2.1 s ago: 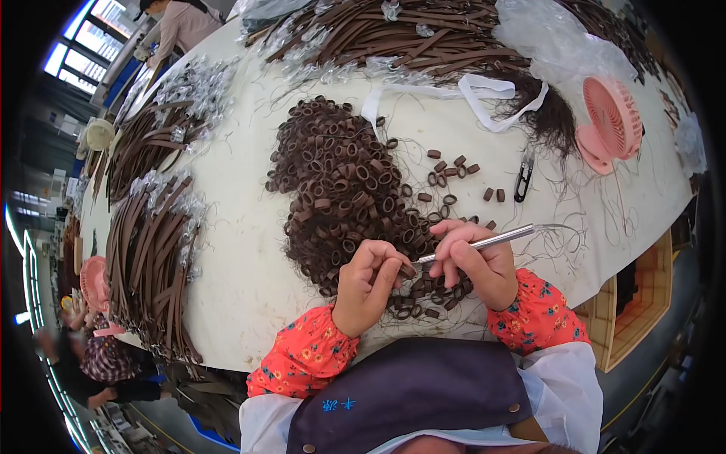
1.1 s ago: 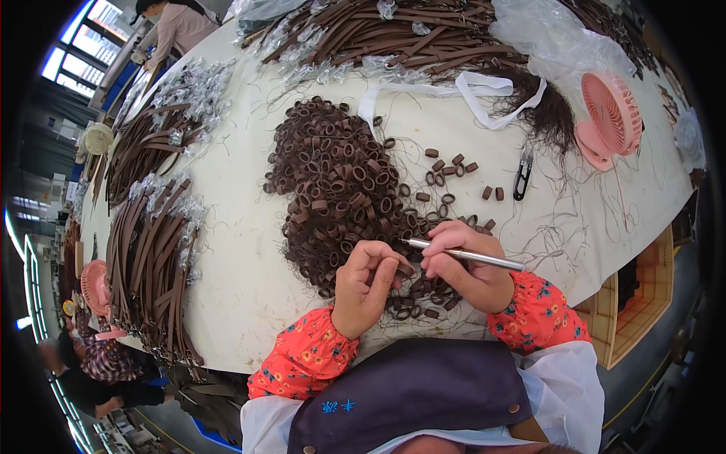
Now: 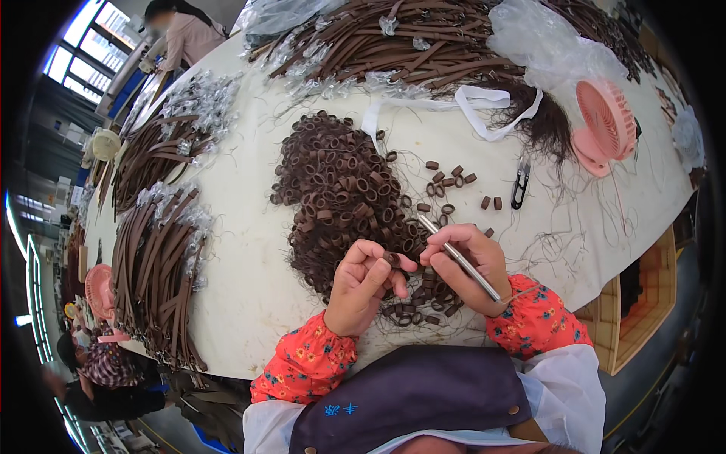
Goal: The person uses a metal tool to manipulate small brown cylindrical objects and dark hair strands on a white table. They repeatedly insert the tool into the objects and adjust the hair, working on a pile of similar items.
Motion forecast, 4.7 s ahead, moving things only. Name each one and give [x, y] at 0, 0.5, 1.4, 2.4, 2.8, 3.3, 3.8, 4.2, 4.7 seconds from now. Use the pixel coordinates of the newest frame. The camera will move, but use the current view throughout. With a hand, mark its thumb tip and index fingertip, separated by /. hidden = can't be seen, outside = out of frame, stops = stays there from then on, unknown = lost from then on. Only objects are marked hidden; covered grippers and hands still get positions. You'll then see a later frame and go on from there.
silver metal pen-shaped tool: [458, 258] [467, 256] [440, 265] [484, 247] [473, 253] [484, 246] [490, 238] [468, 253] [438, 283]
small brown loop: [392, 260] [396, 262] [410, 272] [401, 263] [401, 264] [397, 263] hidden hidden hidden
left hand: [384, 260]/[385, 253] [388, 262]/[387, 261] [402, 279]/[402, 271] [392, 268]/[394, 266] [393, 269]/[396, 267] [387, 266]/[390, 260] [396, 283]/[400, 273] [404, 282]/[402, 275] [394, 277]/[400, 273]
right hand: [436, 256]/[434, 243] [448, 260]/[433, 262] [420, 281]/[416, 254] [462, 249]/[446, 253] [457, 255]/[442, 264] [472, 244]/[452, 251] [481, 235]/[458, 237] [447, 258]/[440, 246] [422, 293]/[415, 273]

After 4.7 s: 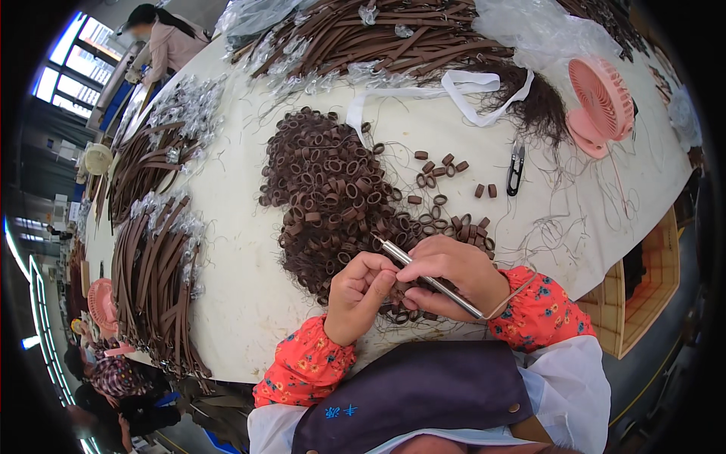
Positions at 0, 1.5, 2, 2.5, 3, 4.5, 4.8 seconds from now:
silver metal pen-shaped tool: [431, 279] [430, 272] [463, 247] [461, 247] [432, 266] [460, 245] [459, 245]
right hand: [416, 290]/[407, 271] [415, 275]/[410, 261] [450, 248]/[433, 263] [445, 249]/[431, 264] [418, 272]/[415, 254] [449, 246]/[432, 260] [444, 247]/[430, 263]

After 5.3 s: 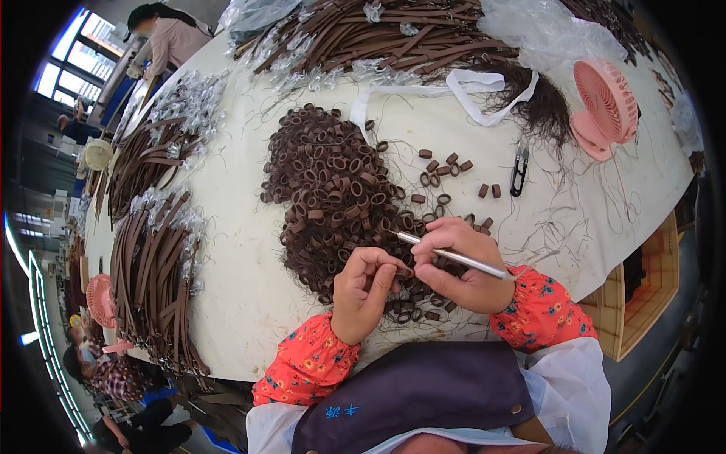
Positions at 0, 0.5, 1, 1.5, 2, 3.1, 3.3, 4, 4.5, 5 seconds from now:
silver metal pen-shaped tool: [453, 257] [440, 262] [458, 245] [472, 251] [463, 264] [480, 242] [446, 257] [440, 266] [435, 273] [460, 249]
left hand: [389, 264]/[392, 262] [404, 277]/[406, 259] [393, 268]/[390, 262] [390, 264]/[388, 263] [391, 264]/[390, 263] [404, 278]/[403, 273] [397, 273]/[400, 267] [395, 270]/[391, 249] [397, 272]/[400, 265] [387, 266]/[388, 260]
right hand: [427, 270]/[424, 255] [418, 274]/[419, 247] [441, 249]/[431, 230] [454, 250]/[443, 261] [444, 265]/[434, 268] [460, 243]/[444, 243] [429, 264]/[422, 250] [425, 266]/[421, 255] [421, 272]/[415, 263] [442, 255]/[428, 236]

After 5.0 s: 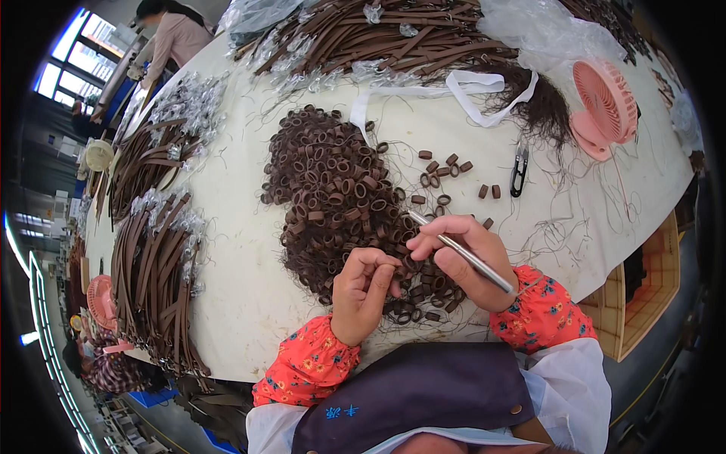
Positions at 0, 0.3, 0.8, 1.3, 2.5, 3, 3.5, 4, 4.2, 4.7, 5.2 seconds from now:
silver metal pen-shaped tool: [459, 250] [470, 242] [465, 246] [431, 274] [464, 250] [462, 250] [441, 268] [446, 259] [448, 252] [470, 252] [463, 268]
left hand: [387, 267]/[388, 261] [386, 269]/[386, 262] [388, 271]/[388, 263] [391, 269]/[390, 263] [386, 264]/[390, 262] [385, 264]/[391, 261] [387, 266]/[390, 261] [402, 279]/[405, 266] [392, 269]/[392, 267] stops
right hand: [442, 256]/[428, 237] [452, 246]/[433, 259] [446, 253]/[428, 265] [419, 273]/[412, 260] [441, 256]/[428, 253] [440, 260]/[426, 261] [420, 276]/[416, 260] [421, 272]/[418, 243] [428, 257]/[421, 234] [447, 255]/[435, 263] [434, 273]/[427, 272]

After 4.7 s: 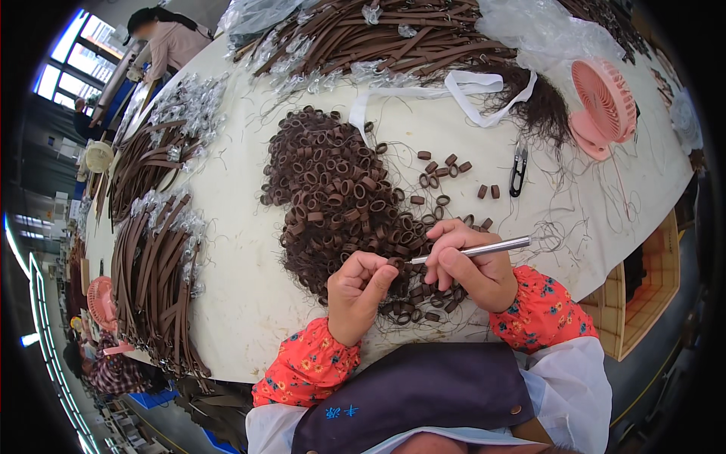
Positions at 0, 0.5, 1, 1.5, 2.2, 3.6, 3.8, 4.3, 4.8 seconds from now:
silver metal pen-shaped tool: [470, 252] [463, 268] [484, 241] [428, 269] [442, 253] [467, 245] [481, 233] [482, 232] [443, 254]
left hand: [390, 267]/[388, 267] [392, 268]/[390, 269] [388, 265]/[388, 258] [383, 270]/[386, 263] [401, 271]/[395, 256] [384, 260]/[386, 255] [387, 264]/[388, 253] [400, 289]/[408, 267] [404, 283]/[397, 264]
right hand: [447, 256]/[435, 263] [434, 273]/[427, 272] [463, 241]/[447, 247] [411, 285]/[403, 258] [420, 265]/[415, 237] [449, 247]/[431, 252] [466, 233]/[444, 236] [468, 228]/[445, 232] [428, 262]/[418, 247]

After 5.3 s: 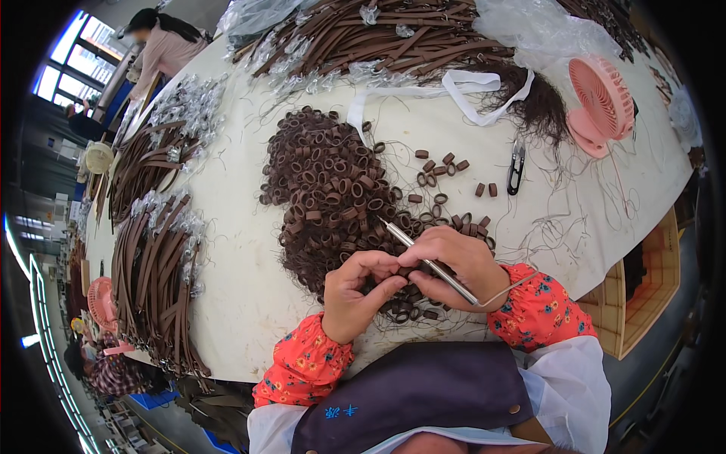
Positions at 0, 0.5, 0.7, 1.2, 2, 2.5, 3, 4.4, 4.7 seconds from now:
silver metal pen-shaped tool: [431, 263] [439, 261] [438, 265] [434, 271] [464, 248] [464, 247] [435, 263] [458, 249] [423, 268]
small brown loop: [405, 272] [419, 266] [412, 270] [406, 276] [404, 278] [404, 276] [409, 272] [401, 276] [400, 274]
left hand: [399, 281]/[391, 259] [396, 271]/[394, 246] [410, 281]/[410, 256] [395, 273]/[400, 265] [389, 272]/[392, 267] [389, 272]/[392, 267] [395, 274]/[401, 261] [385, 269]/[388, 264] [385, 268]/[390, 260]
right hand: [419, 276]/[409, 258] [425, 268]/[417, 254] [423, 269]/[418, 258] [418, 276]/[413, 267] [452, 248]/[437, 263] [452, 247]/[437, 261] [422, 274]/[416, 257] [446, 250]/[433, 261] [413, 279]/[408, 258]

